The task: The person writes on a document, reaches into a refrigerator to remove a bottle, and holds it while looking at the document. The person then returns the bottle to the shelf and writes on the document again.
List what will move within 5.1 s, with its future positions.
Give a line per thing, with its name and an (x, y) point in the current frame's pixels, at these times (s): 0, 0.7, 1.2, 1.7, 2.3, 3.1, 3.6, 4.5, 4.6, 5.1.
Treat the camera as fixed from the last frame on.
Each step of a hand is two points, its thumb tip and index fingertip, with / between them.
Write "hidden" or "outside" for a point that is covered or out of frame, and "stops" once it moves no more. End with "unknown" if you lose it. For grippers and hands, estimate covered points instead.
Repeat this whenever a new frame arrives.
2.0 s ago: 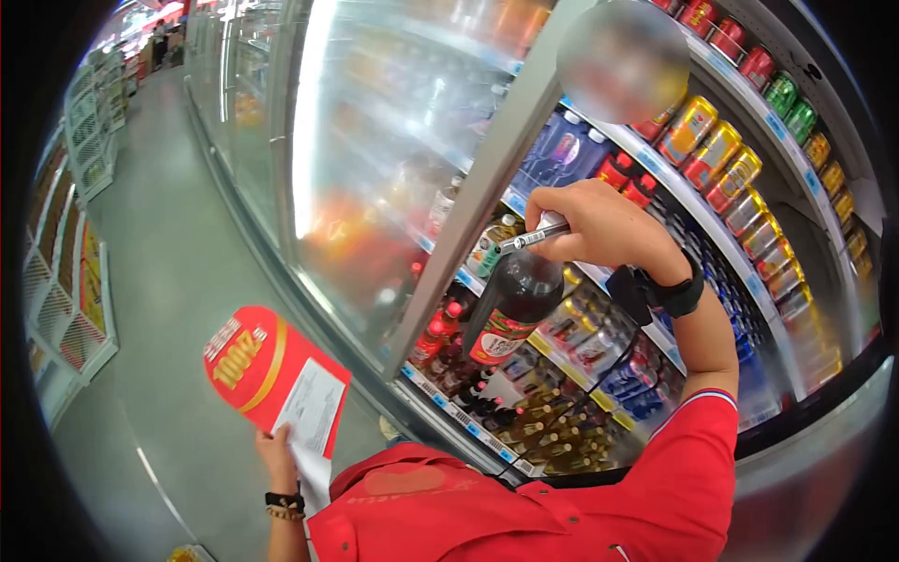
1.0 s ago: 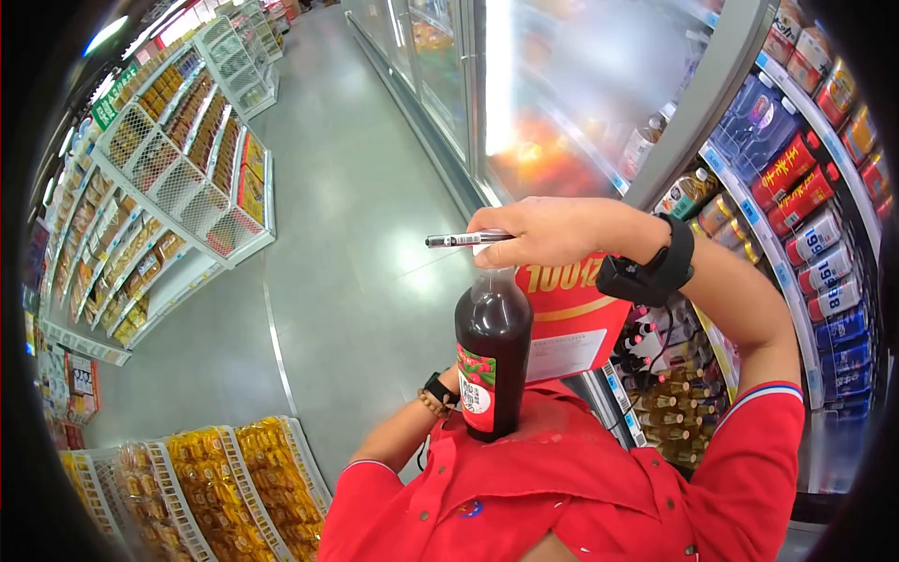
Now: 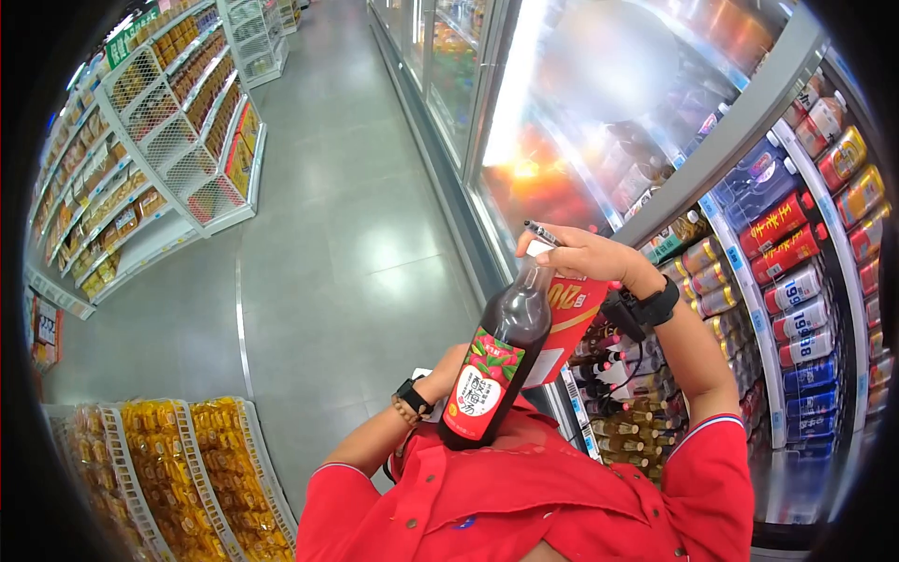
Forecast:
red promotional card with white paper document: (565, 323) (574, 340) (576, 346) (580, 351) (582, 356) (588, 364) (584, 351) (592, 344) (596, 348) (502, 326)
pen: (541, 233) (569, 264) (581, 263) (590, 283) (593, 294) (603, 299) (598, 273) (620, 278) (618, 303) (711, 381)
dark plum juice bottle with white cap: (497, 357) (531, 370) (564, 371) (601, 368) (601, 377) (558, 384) (546, 377) (534, 382) (546, 381) (690, 340)
left hand: (492, 360)/(498, 352) (499, 374)/(503, 358) (499, 372)/(503, 362) (505, 374)/(507, 363) (510, 375)/(514, 365) (507, 378)/(510, 368) (507, 374)/(511, 360) (512, 379)/(518, 356) (515, 379)/(522, 354) (461, 348)/(470, 330)
right hand: (538, 263)/(525, 258) (551, 270)/(559, 267) (562, 271)/(570, 282) (568, 294)/(569, 283) (567, 304)/(571, 287) (576, 314)/(575, 293) (574, 279)/(574, 280) (589, 288)/(579, 283) (591, 308)/(593, 292) (691, 354)/(707, 333)

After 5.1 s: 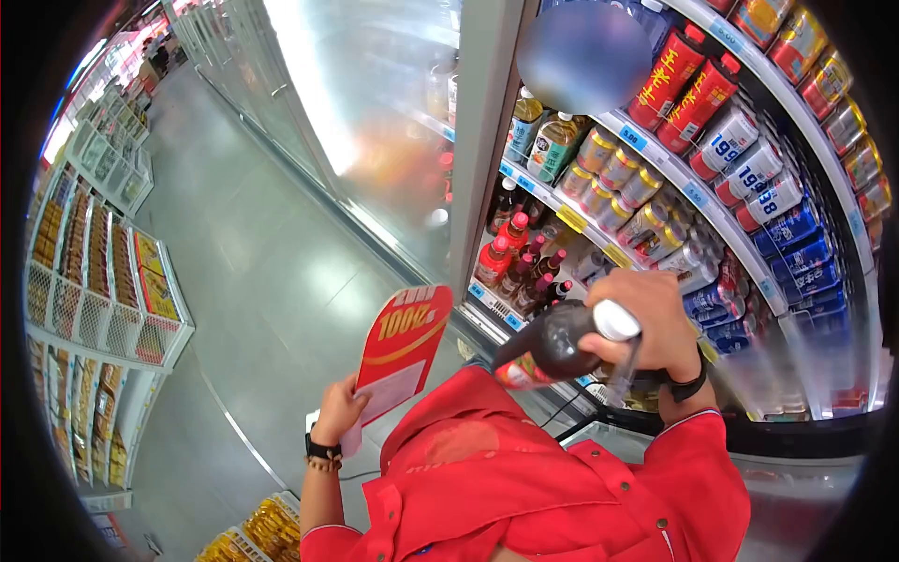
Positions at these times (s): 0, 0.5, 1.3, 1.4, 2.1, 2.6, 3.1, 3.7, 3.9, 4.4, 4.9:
red promotional card with white paper document: (399, 351) (401, 363) (393, 369) (388, 380) (397, 369) (391, 372) (393, 376) (396, 384) (395, 379) (415, 335) (353, 334)
pen: (624, 368) (539, 186) (468, 220) (468, 220) (422, 219) (453, 215) (454, 216) (458, 221) (462, 233) (513, 225) (342, 374)
dark plum juice bottle with white cap: (553, 346) (541, 185) (490, 223) (488, 222) (500, 204) stops
dark plum juice bottle with white cap: (440, 228) (440, 228) (440, 228) (440, 228) (440, 232) (469, 234) stops
left hand: (370, 395)/(371, 373) (374, 405)/(373, 390) (372, 407)/(366, 395) (366, 415)/(356, 402) (373, 399)/(372, 389) (369, 403)/(365, 392) (372, 405)/(368, 394) (370, 404)/(369, 393) (369, 403)/(366, 393) (381, 380)/(381, 368) (347, 393)/(341, 378)
right hand: (580, 340)/(595, 304) (540, 176)/(552, 162) (475, 217)/(479, 205) (476, 219)/(480, 208) (434, 220)/(438, 212) (464, 217)/(465, 211) (468, 215)/(468, 212) (471, 219)/(470, 214) (473, 227)/(471, 225) (514, 232)/(506, 239) (373, 386)/(354, 369)

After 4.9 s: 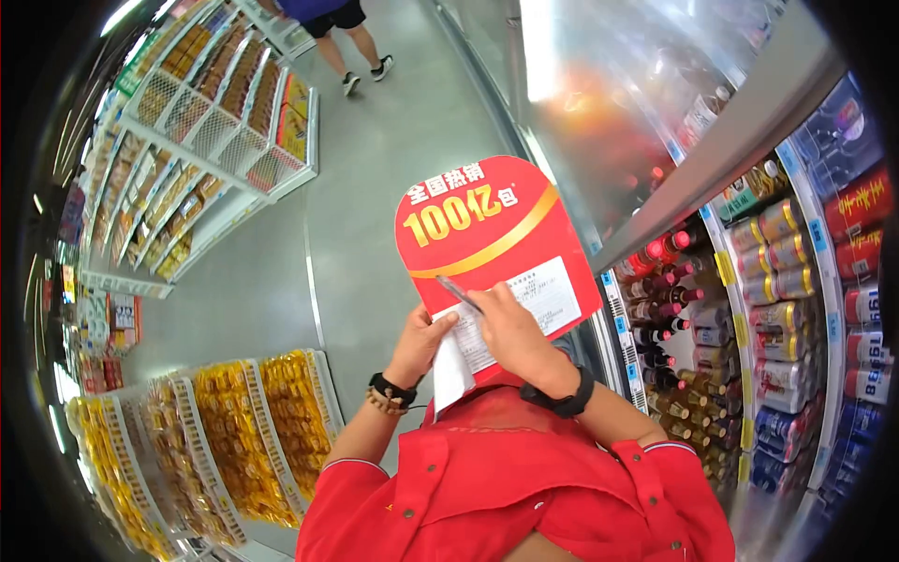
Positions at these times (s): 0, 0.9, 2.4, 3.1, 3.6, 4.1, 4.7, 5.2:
red promotional card with white paper document: (492, 261) (461, 270) (475, 307) (467, 335) (485, 325) (469, 331) (472, 338) (478, 330)
pen: (461, 295) (446, 310) (458, 334) (453, 368) (467, 358) (455, 362) (456, 369) (463, 362)
dark plum juice bottle with white cap: (685, 205) (685, 205) (685, 205) (682, 205) (684, 214) (685, 221) (688, 235) (690, 244)
left hand: (454, 314)/(454, 296) (438, 303)/(442, 301) (447, 312)/(443, 321) (442, 350)/(439, 354) (461, 344)/(453, 346) (447, 346)/(444, 349) (448, 351)/(445, 351) (456, 346)/(453, 352)
right hand: (484, 322)/(476, 296) (685, 230)/(690, 228) (691, 209)/(696, 200) (680, 202)/(699, 197) (687, 205)/(695, 200) (697, 215)/(702, 211) (698, 233)/(703, 232) (700, 242)/(701, 249)

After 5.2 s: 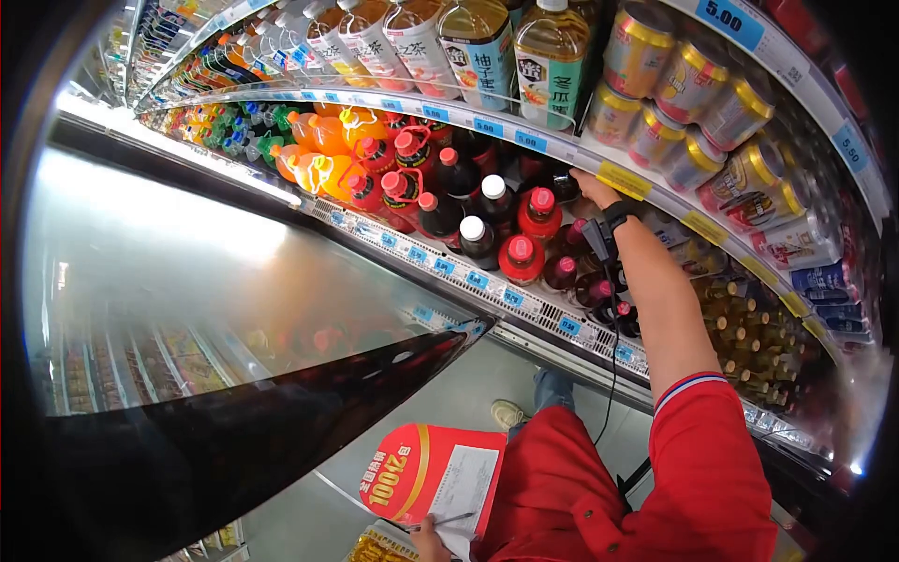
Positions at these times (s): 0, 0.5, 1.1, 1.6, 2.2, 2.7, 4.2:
red promotional card with white paper document: (435, 482) (428, 474) (427, 458) (413, 458) (373, 463) (337, 485) (453, 513)
pen: (447, 520) (443, 516) (439, 505) (428, 503) (404, 501) (380, 531) hidden
dark plum juice bottle with white cap: (560, 183) (595, 202) (608, 209) (687, 254) (721, 360) outside outside
left hand: (428, 516)/(432, 518) (416, 513)/(420, 514) (415, 500)/(420, 498) (407, 500)/(410, 496) (383, 497)/(381, 493) (367, 524)/(366, 522) (446, 545)/(438, 524)
right hand: (569, 168)/(577, 171) (635, 197)/(635, 201) (657, 211)/(658, 214) (724, 281)/(721, 295) (781, 352)/(791, 355) unknown

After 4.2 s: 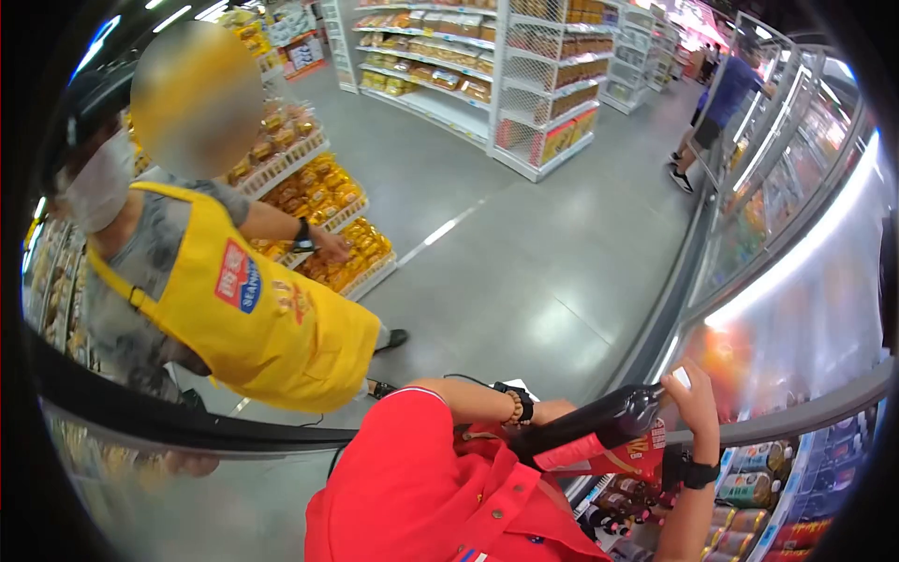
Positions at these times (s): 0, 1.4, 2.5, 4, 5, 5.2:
red promotional card with white paper document: (629, 455) hidden hidden (609, 461) (554, 438) (556, 437)
dark plum juice bottle with white cap: (597, 426) (587, 473) (595, 467) (675, 518) outside outside
left hand: (575, 437)/(581, 429) (523, 456)/(541, 440) (529, 451)/(542, 438) (580, 433)/(599, 434) (534, 408)/(548, 412) (540, 414)/(549, 412)
right hand: (663, 385)/(673, 386) (678, 431)/(649, 428) (686, 430)/(656, 425) (672, 541)/(689, 543) outside outside

